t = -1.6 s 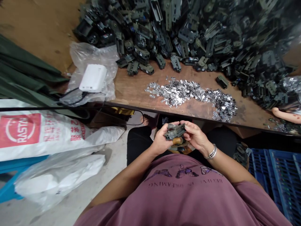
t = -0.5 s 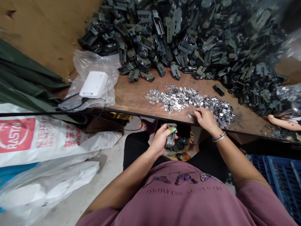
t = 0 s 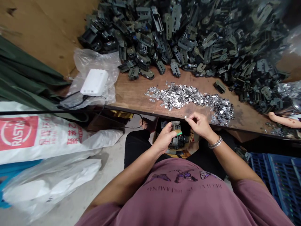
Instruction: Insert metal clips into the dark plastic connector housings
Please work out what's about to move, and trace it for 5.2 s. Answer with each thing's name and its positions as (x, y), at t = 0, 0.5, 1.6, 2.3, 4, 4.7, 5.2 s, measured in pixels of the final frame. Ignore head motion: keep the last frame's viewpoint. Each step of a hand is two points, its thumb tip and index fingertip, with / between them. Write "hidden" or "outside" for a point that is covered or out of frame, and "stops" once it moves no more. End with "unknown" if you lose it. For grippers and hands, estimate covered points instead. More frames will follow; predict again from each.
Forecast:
dark plastic connector housing: (176, 131) (176, 131) (173, 139) (170, 139) hidden hidden hidden
cardboard box of housings: (176, 142) (176, 142) (176, 142) (176, 142) (176, 150) (177, 154) (184, 154)
small metal clip: (186, 117) (179, 129) hidden hidden hidden hidden hidden
left hand: (182, 132)/(180, 125) (183, 136)/(181, 128) (186, 143)/(180, 128) (184, 144)/(174, 129) (164, 119)/(167, 123) unknown
right hand: (186, 118)/(190, 122) (180, 130)/(179, 131) (180, 138)/(179, 134) (180, 140)/(178, 137) (181, 143)/(179, 140) (179, 146)/(178, 144) (178, 140)/(180, 138)

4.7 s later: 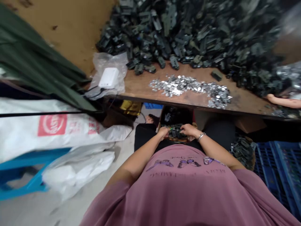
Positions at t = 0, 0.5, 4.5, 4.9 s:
cardboard box of housings: (176, 134) (181, 133) (173, 128) (174, 128)

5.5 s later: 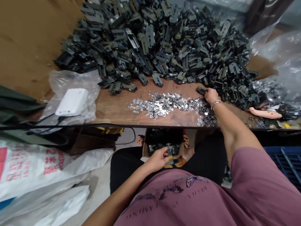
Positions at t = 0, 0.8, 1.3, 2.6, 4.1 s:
dark plastic connector housing: (202, 91) (169, 137) (167, 136) (166, 147) (155, 141)
small metal clip: hidden hidden (187, 120) (172, 143) hidden
left hand: (172, 158)/(172, 151) (175, 139)/(174, 139) (174, 138)/(172, 137) (175, 153)/(170, 144) (156, 134)/(155, 133)
right hand: (202, 87)/(202, 92) (188, 110)/(187, 112) (188, 119)/(188, 120) (176, 145)/(172, 147) (173, 116)/(172, 117)

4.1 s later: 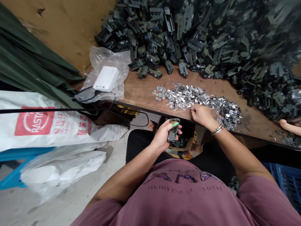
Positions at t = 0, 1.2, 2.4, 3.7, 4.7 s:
dark plastic connector housing: (173, 131) (183, 132) (174, 131) hidden hidden
dark plastic connector housing: (183, 70) (183, 70) (183, 70) (182, 69) (179, 121)
left hand: (178, 124)/(175, 123) (187, 131)/(186, 124) (178, 129)/(176, 130) (186, 130)/(183, 133) (188, 124)/(184, 126)
right hand: (193, 111)/(191, 112) (190, 122)/(191, 122) (189, 138)/(186, 136) (184, 75)/(186, 76) (205, 116)/(202, 116)

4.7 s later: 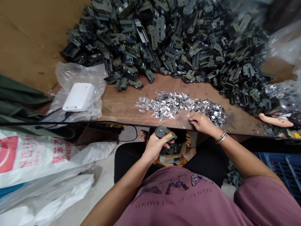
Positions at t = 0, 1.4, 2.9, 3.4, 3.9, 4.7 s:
dark plastic connector housing: (164, 133) (168, 148) (160, 148) (164, 142) (162, 147) (163, 151)
small metal clip: (189, 116) (176, 139) hidden hidden hidden hidden
left hand: (174, 135)/(171, 136) (177, 149)/(171, 143) (168, 139)/(168, 134) (173, 143)/(172, 133) (173, 145)/(167, 140) (173, 151)/(167, 144)
right hand: (192, 121)/(190, 121) (182, 143)/(176, 144) (176, 116)/(177, 118) (172, 135)/(173, 136) (173, 139)/(169, 142) (173, 145)/(167, 144)

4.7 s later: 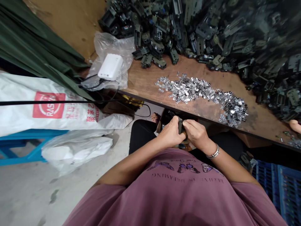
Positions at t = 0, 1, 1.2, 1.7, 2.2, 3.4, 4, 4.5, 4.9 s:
dark plastic connector housing: (181, 126) (173, 125) (175, 121) hidden hidden hidden hidden hidden hidden
left hand: (184, 133)/(180, 126) (176, 117)/(176, 116) (183, 123)/(178, 125) (182, 121)/(179, 123) (188, 122)/(185, 125) (191, 124)/(187, 125) (193, 123)/(188, 121) (193, 123)/(188, 122) (198, 122)/(191, 119)
right hand: (186, 127)/(180, 125) (188, 131)/(185, 131) (189, 129)/(186, 129) (214, 79)/(216, 73) (213, 68)/(212, 66) (208, 70)/(206, 71) (214, 103)/(211, 102) (212, 111)/(207, 110) (207, 109)/(207, 111)

